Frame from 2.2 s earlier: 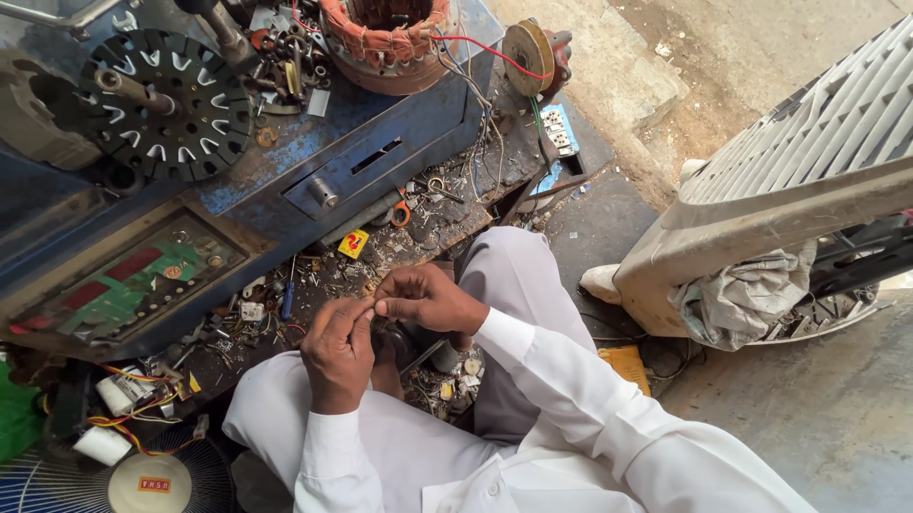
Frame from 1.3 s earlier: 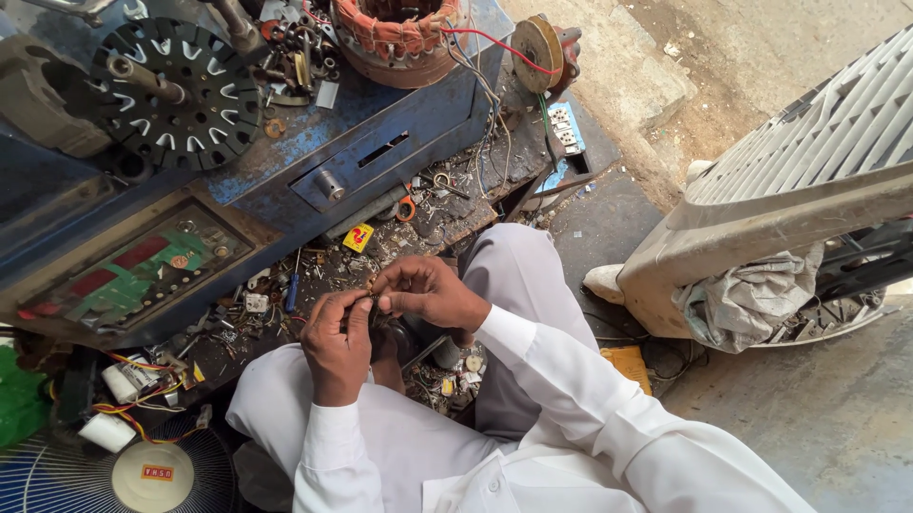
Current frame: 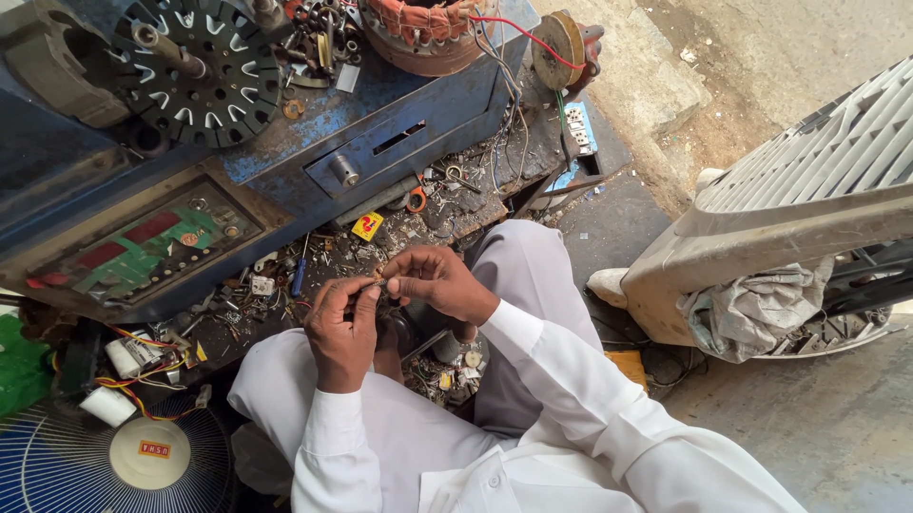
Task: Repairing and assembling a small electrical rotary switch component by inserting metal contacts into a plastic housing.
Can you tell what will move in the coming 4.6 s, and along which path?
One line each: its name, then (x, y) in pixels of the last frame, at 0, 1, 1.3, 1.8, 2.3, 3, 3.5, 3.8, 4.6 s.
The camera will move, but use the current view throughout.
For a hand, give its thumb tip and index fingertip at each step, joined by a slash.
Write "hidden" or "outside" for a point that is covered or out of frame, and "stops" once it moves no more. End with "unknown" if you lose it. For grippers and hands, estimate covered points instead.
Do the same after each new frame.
small brass brush holder: (381, 279) (380, 273) (379, 273) (386, 279) (388, 309) (390, 349) (401, 368) (428, 437) (444, 460)
carbon brush with coil spring: (375, 284) (375, 285) (374, 282) (380, 289) (381, 316) (383, 352) (384, 379) (401, 455) (424, 499)
left hand: (375, 287)/(370, 280) (379, 291)/(374, 276) (373, 288)/(369, 274) (370, 289)/(371, 279) (350, 330)/(349, 319) (381, 354)/(379, 344) (366, 399)/(365, 383) (395, 475)/(370, 467) outside/(408, 502)
right hand: (393, 287)/(387, 276) (392, 281)/(385, 272) (392, 284)/(384, 273) (398, 280)/(393, 262) (431, 405)/(435, 358) (401, 354)/(394, 343) (416, 376)/(405, 350) (429, 453)/(417, 417) (463, 485)/(429, 470)

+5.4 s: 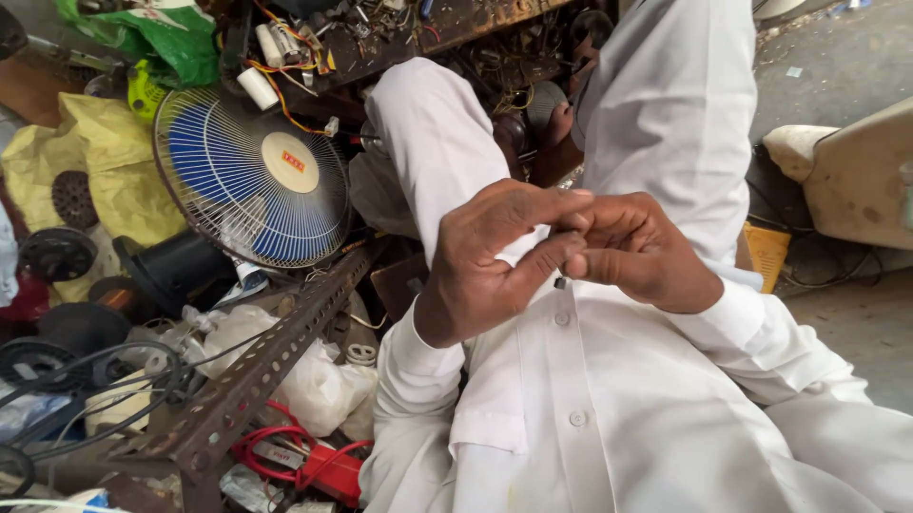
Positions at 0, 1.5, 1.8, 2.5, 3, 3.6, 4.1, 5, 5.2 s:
carbon brush with coil spring: (561, 279) (570, 221) (584, 226) (589, 231) (588, 244) (589, 247) hidden hidden hidden
left hand: (575, 237)/(578, 190) (558, 232)/(552, 212) (589, 240)/(582, 215) (593, 241)/(593, 225) (595, 245)/(600, 233) (596, 252)/(603, 239) (587, 238)/(594, 228) stops
right hand: (574, 265)/(560, 253) (598, 239)/(588, 225) (604, 236)/(602, 220) (608, 233)/(599, 221) (610, 232)/(595, 229) (611, 237)/(599, 231) (602, 235)/(594, 223) (602, 233)/(604, 228) (603, 230)/(603, 228)

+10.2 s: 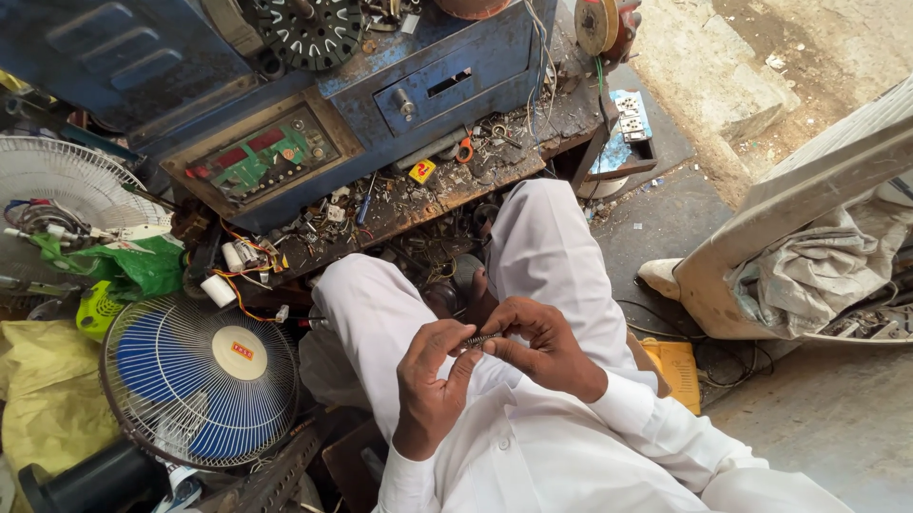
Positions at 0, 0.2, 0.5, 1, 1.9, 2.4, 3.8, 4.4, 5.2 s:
small brass brush holder: (491, 336) (488, 337) (486, 336) hidden hidden (472, 337) hidden hidden hidden
left hand: (476, 346)/(470, 329) (472, 341)/(468, 333) (475, 342)/(468, 321) (478, 342)/(478, 325) (475, 338)/(473, 329) (437, 331)/(441, 328) outside outside/(228, 5) unknown
right hand: (487, 349)/(485, 338) (486, 349)/(484, 337) (487, 346)/(483, 337) (487, 348)/(483, 339) (493, 341)/(488, 338) (485, 336)/(481, 334) (409, 234)/(412, 231) stops

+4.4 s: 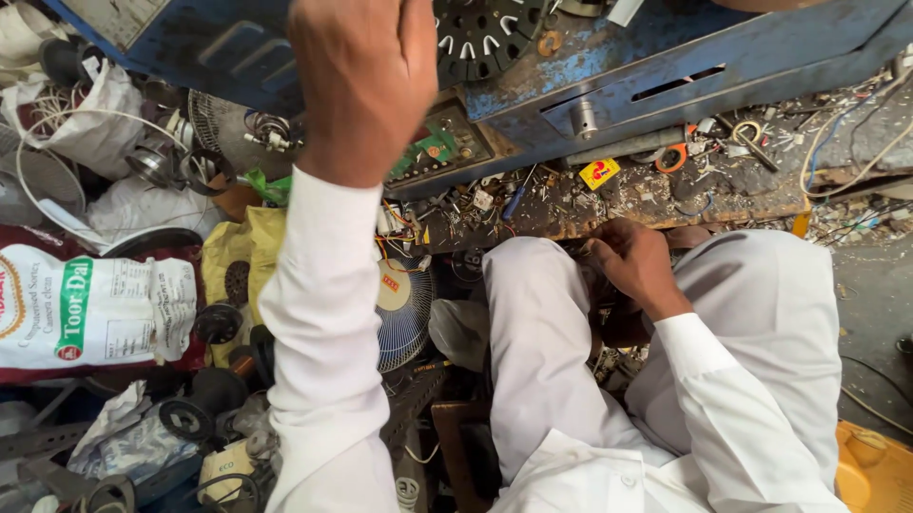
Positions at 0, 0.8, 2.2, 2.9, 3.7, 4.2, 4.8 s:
small brass brush holder: hidden hidden hidden (585, 347) outside outside outside
round brown fibre washer: (551, 43) hidden hidden (522, 430) outside outside outside
right hand: (592, 244)/(599, 236) (593, 248)/(600, 238) (594, 255)/(600, 244) (591, 339)/(580, 331) outside outside outside/(508, 511)

